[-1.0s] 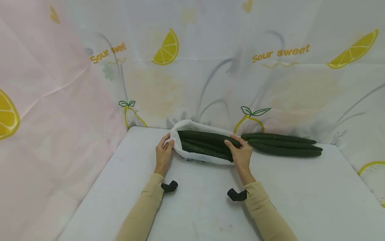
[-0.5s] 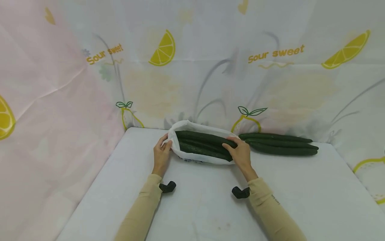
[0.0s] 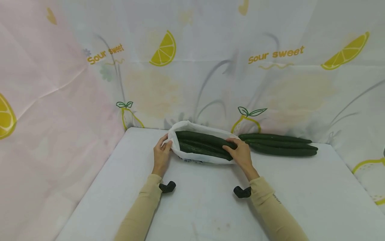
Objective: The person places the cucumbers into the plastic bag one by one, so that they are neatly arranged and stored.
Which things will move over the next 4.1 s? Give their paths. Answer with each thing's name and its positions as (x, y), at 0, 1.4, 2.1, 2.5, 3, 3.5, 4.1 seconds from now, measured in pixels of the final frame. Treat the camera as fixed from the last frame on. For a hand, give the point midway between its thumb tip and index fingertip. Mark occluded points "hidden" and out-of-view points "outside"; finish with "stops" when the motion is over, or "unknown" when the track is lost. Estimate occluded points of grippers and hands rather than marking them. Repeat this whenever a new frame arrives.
right hand: (222, 144) (225, 149) (268, 141) (281, 144) (299, 150) (304, 151) (301, 157)

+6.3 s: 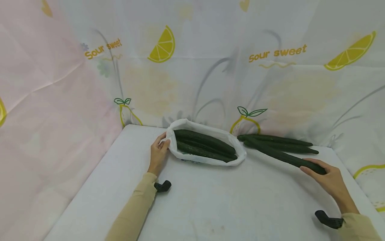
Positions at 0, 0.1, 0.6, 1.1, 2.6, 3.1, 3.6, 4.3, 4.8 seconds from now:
dark green cucumber: (284, 157) (283, 157) (275, 155) (264, 155) (239, 158) (231, 156) (223, 155) (215, 153) (211, 148)
right hand: (302, 164) (301, 163) (295, 162) (283, 161) (257, 162) (249, 160) (241, 158) (233, 155) (225, 151)

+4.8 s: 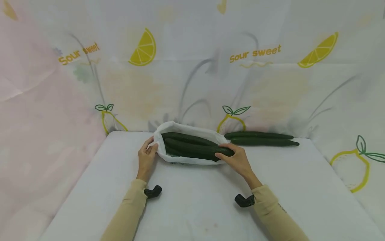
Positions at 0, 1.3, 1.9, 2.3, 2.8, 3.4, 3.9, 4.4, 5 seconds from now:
dark green cucumber: (199, 149) (194, 148) (191, 147) (188, 147) (188, 147) (189, 147) (190, 148) (191, 149) (193, 150)
right hand: (214, 150) (208, 149) (204, 148) (201, 148) (199, 147) (198, 149) (199, 151) (205, 153) (218, 150)

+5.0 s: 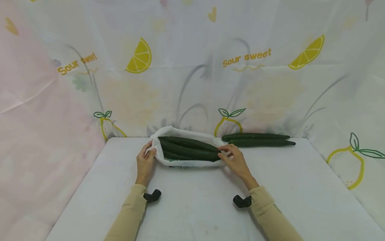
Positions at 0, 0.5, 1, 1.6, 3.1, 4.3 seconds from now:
right hand: (215, 152) (232, 150) (250, 150) (263, 151) (282, 144) (279, 147)

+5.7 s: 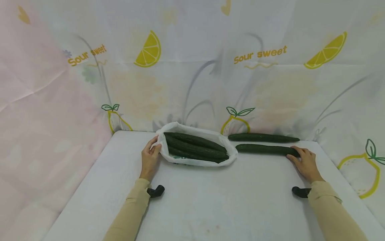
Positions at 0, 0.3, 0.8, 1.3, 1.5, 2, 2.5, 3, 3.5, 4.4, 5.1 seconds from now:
dark green cucumber: (269, 149) (269, 150) (270, 150) (272, 151) (273, 152) (274, 152) (276, 151) (271, 150) (259, 149) (247, 148) (233, 151)
right hand: (287, 151) (288, 152) (291, 155) (293, 157) (293, 158) (295, 160) (297, 160) (291, 159) (279, 158) (269, 154) (255, 156)

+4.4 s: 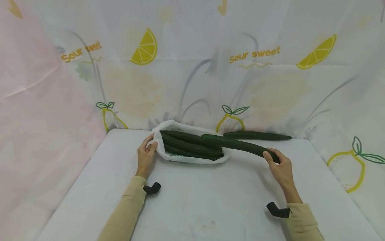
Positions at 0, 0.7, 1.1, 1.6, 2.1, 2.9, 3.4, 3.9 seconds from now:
dark green cucumber: (242, 145) (228, 149) (221, 151) (212, 152) (208, 153) (202, 153) (201, 153) (199, 153)
right hand: (262, 151) (249, 153) (242, 154) (233, 155) (228, 155) (222, 155) (219, 156) (216, 155)

